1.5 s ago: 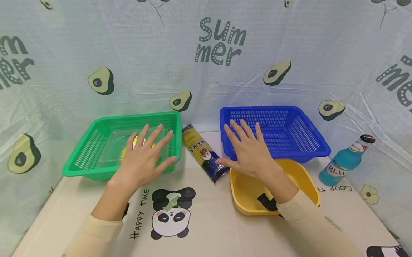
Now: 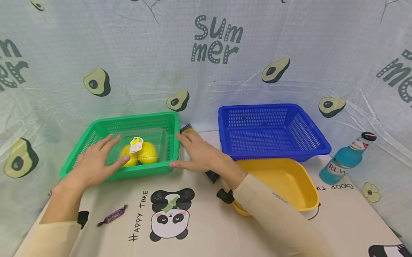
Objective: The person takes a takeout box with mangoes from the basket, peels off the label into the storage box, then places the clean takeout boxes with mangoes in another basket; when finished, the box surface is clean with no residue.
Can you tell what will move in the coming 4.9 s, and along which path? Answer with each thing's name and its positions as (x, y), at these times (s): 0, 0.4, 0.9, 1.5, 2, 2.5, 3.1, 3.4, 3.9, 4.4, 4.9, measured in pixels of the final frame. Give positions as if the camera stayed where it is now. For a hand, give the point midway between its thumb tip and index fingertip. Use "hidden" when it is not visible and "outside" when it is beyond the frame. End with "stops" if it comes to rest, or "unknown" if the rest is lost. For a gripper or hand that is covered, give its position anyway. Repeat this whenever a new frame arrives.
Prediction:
clear plastic takeout box with two mangoes: (135, 147) (135, 147) (135, 147) (135, 148) (130, 148) (120, 142) (125, 146) (134, 154) (147, 163) (169, 175) (181, 191)
white label with yellow fruit picture: (136, 145) (136, 145) (136, 145) (136, 144) (135, 142) (124, 133) (130, 138) (141, 148) (152, 158) (171, 169) (184, 184)
left hand: (123, 147) (116, 146) (113, 148) (112, 147) (107, 144) (90, 144) (85, 149) (95, 155) (107, 166) (126, 179) (140, 195)

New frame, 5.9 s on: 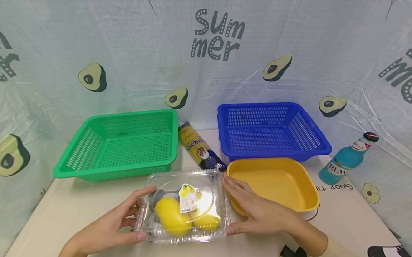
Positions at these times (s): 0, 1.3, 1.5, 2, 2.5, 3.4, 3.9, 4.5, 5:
white label with yellow fruit picture: (188, 198) (188, 199) (188, 199) (188, 199) (188, 199) (186, 197) (190, 189) (211, 173) (243, 175)
left hand: (147, 208) (154, 211) stops
right hand: (220, 203) (212, 196) (205, 198) (189, 207) (187, 211) (189, 204) (193, 187) (217, 177) (249, 174)

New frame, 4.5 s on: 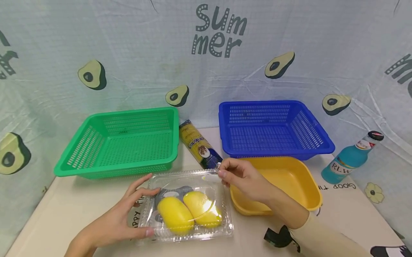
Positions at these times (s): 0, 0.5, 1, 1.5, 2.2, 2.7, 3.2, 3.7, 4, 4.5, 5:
clear plastic takeout box with two mangoes: (186, 206) (186, 206) (186, 206) (186, 206) (186, 206) (186, 206) (186, 206) (188, 205) (188, 204) (189, 197) (207, 174)
white label with yellow fruit picture: (212, 172) (245, 174) (257, 179) (260, 185) stops
left hand: (154, 211) (153, 211) (154, 211) (154, 211) (154, 210) (153, 210) (154, 211) (155, 211) (152, 213) (149, 210) (167, 187)
right hand: (218, 176) (250, 174) (262, 180) (263, 190) (262, 187) (246, 184) (229, 192) (224, 198) (222, 197) (228, 188) (249, 169)

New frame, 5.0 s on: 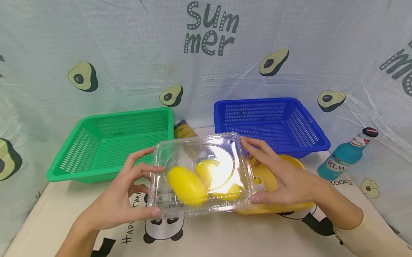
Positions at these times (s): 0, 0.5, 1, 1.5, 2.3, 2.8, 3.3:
clear plastic takeout box with two mangoes: (202, 175) (223, 147) (238, 131) (250, 120) (252, 127) (254, 132) (253, 133)
left hand: (160, 189) (185, 161) (204, 141) (219, 125) (230, 128) (233, 137) (230, 135)
right hand: (244, 169) (261, 147) (272, 130) (280, 120) (277, 124) stops

